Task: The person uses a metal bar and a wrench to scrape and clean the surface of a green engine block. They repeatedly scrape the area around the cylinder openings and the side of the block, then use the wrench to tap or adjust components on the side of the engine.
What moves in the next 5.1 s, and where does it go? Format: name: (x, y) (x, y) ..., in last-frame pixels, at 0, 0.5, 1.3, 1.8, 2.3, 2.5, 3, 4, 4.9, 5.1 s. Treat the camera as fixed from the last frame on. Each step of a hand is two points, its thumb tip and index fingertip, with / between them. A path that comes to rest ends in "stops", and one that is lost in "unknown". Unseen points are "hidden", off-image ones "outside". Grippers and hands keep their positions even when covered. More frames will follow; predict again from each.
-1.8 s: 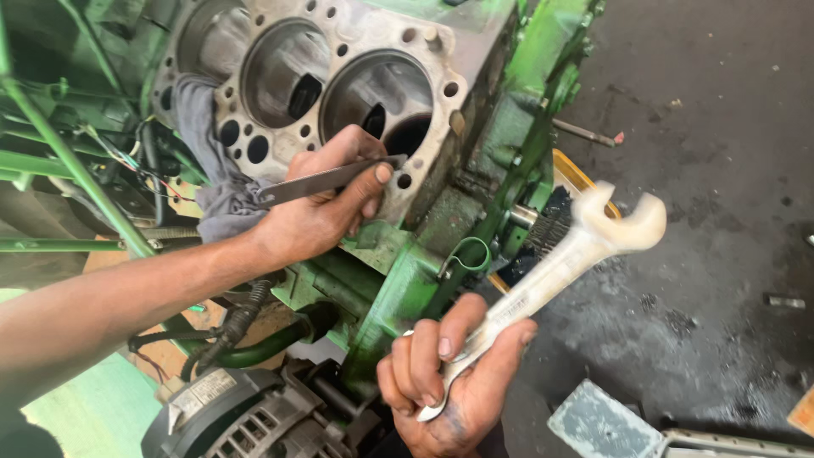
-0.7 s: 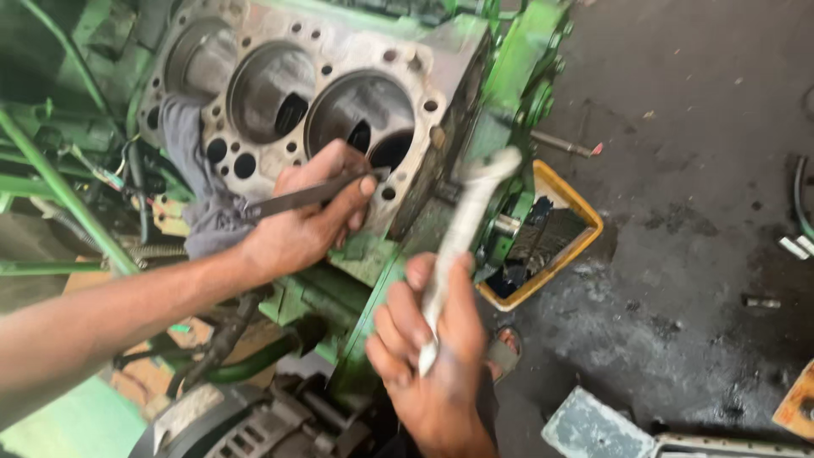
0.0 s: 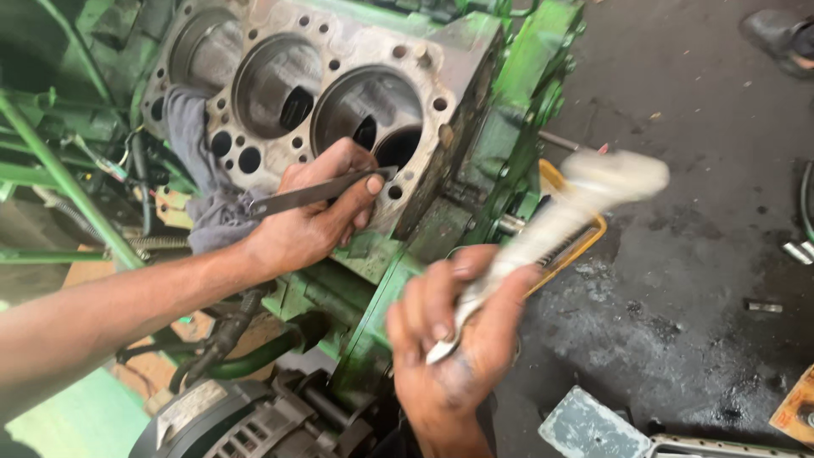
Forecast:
large silver open-end wrench: (528, 248) (439, 241) (524, 241) (488, 230) (434, 232) (535, 229) (458, 229) (553, 244) (532, 236) (488, 236)
right hand: (530, 281)/(460, 280) (455, 244)/(406, 264) (514, 276)/(442, 272) (495, 264)/(430, 273) (445, 232)/(398, 256) (516, 279)/(444, 280) (466, 248)/(414, 271) (533, 295)/(465, 297) (524, 275)/(457, 279) (497, 261)/(435, 276)

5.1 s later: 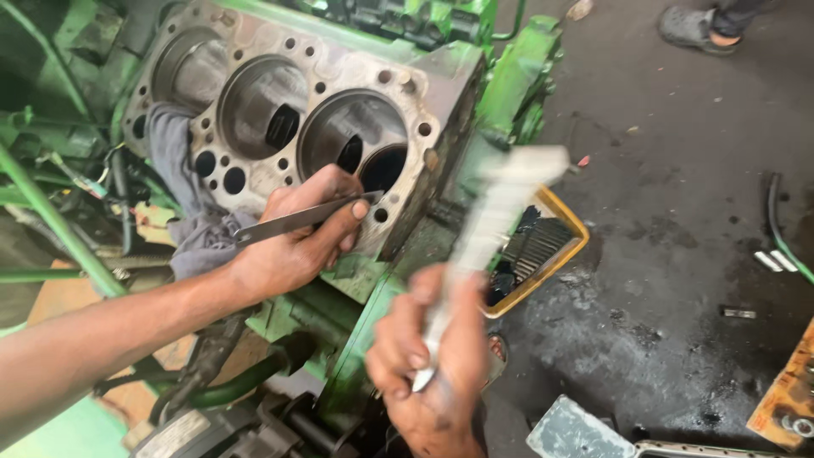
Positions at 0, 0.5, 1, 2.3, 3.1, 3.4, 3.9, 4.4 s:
large silver open-end wrench: (473, 254) (432, 248) (456, 232) (449, 230) (434, 239) (439, 242) (424, 229) (485, 234)
right hand: (484, 278)/(425, 296) (448, 256)/(402, 279) (461, 233)/(414, 251) (462, 250)/(405, 270) (445, 245)/(397, 274) (451, 245)/(404, 274) (436, 240)/(388, 268) (482, 268)/(418, 280)

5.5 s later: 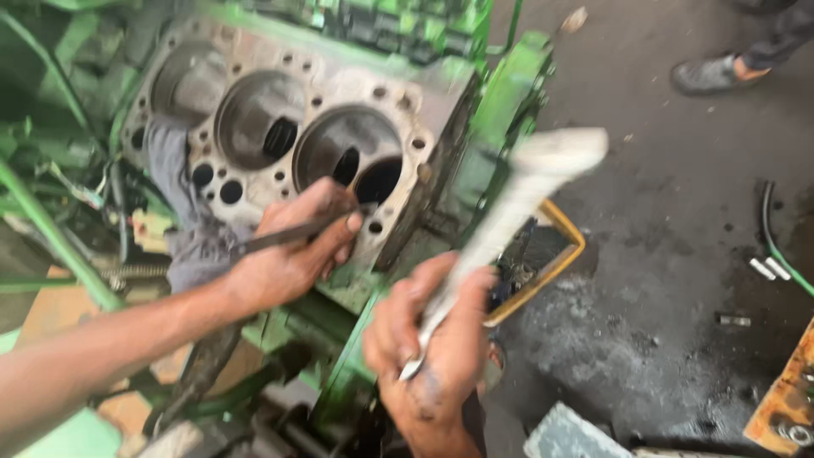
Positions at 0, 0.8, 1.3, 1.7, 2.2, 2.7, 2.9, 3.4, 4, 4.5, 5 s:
large silver open-end wrench: (486, 244) (466, 192) (476, 185) (462, 193) (460, 195) (541, 188) (494, 180) (537, 177) (504, 165) (529, 151) (568, 174)
right hand: (494, 280)/(421, 295) (487, 185)/(441, 213) (505, 191)/(438, 211) (476, 189)/(432, 218) (480, 189)/(436, 221) (555, 209)/(487, 228) (517, 192)/(456, 223) (520, 208)/(501, 202) (486, 204)/(479, 211) (505, 184)/(500, 194) (535, 199)/(523, 208)

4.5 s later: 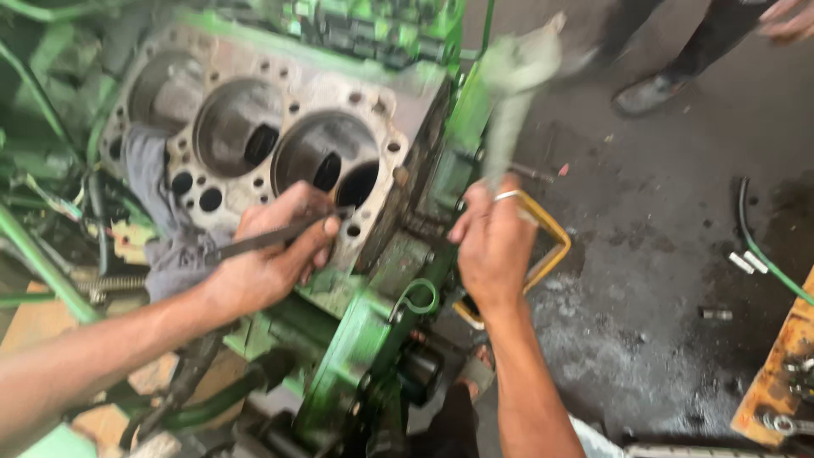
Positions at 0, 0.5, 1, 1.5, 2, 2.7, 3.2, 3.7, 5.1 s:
large silver open-end wrench: (500, 153) (539, 174) (476, 167) (511, 184) (511, 180) (539, 238) (503, 227) (443, 250) (419, 330)
right hand: (478, 186)/(475, 195) (510, 199)/(499, 208) (467, 192)/(473, 200) (481, 207)/(477, 215) (490, 208)/(487, 220) (508, 254)/(490, 241) (473, 277)/(477, 246) (437, 299)/(458, 245) (427, 381)/(441, 320)

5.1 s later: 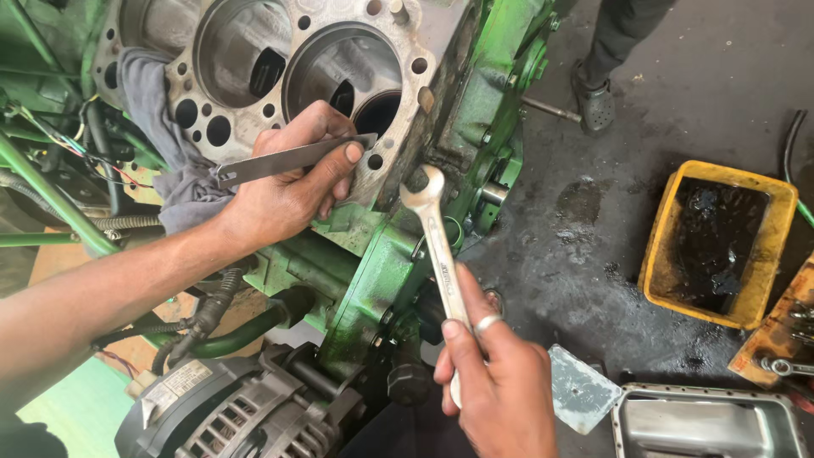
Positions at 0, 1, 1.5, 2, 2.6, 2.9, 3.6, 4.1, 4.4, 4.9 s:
large silver open-end wrench: (445, 274) (474, 252) (455, 259) (448, 287) (582, 284) (573, 198) (596, 173) (582, 186) (544, 178) (536, 185)
flat dark metal scraper bar: (295, 159) (297, 143) (295, 139) (341, 94) (517, 30) (521, 48) (508, 95) (506, 104) (505, 115) (497, 120)
left hand: (359, 149)/(353, 148) (365, 135)/(353, 131) (362, 132)/(352, 131) (376, 148)/(377, 120) (415, 94)/(412, 86) (412, 98)/(404, 90) (410, 119)/(406, 118) (405, 128)/(400, 125) (408, 137)/(403, 136) (397, 143)/(396, 142)
right hand: (453, 324)/(469, 264) (425, 322)/(475, 271) (420, 336)/(460, 294) (443, 356)/(470, 311) (528, 368)/(576, 323) (542, 263)/(582, 218) (555, 235)/(582, 191) (555, 242)/(576, 204) (536, 244)/(561, 207) (529, 248)/(549, 219)

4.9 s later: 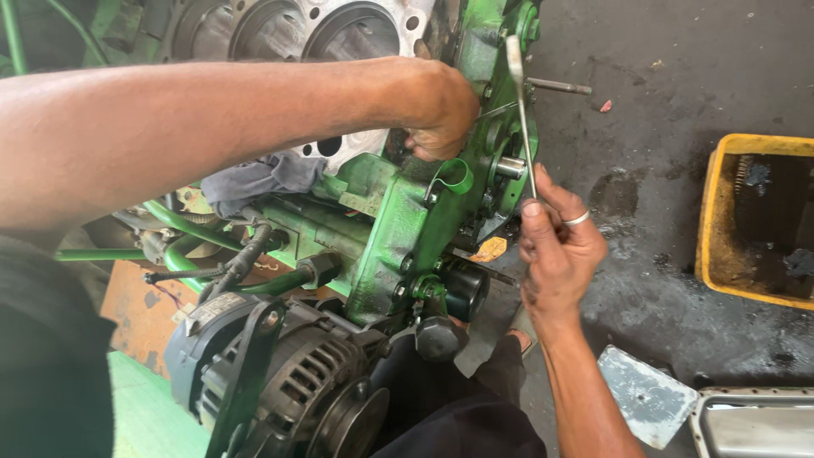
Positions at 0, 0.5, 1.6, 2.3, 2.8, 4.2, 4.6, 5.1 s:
large silver open-end wrench: (527, 146) (507, 152) (599, 140) (559, 147) (573, 134) (530, 97) (612, 94) (620, 86)
flat dark metal scraper bar: (491, 113) (485, 121) (490, 127) (488, 129) (483, 122) (481, 81) (483, 81) (492, 81)
left hand: (411, 144)/(411, 146) (413, 151)/(416, 148) (431, 160)/(430, 148) (428, 156)/(435, 147) (435, 172)/(432, 142) (429, 114)/(428, 101) stops
right hand: (532, 202)/(544, 174) (529, 210)/(537, 183) (561, 205)/(576, 184) (547, 208)/(556, 191) (553, 197)/(563, 179) (550, 158)/(565, 139) (573, 172)/(589, 155) (575, 172)/(588, 164)

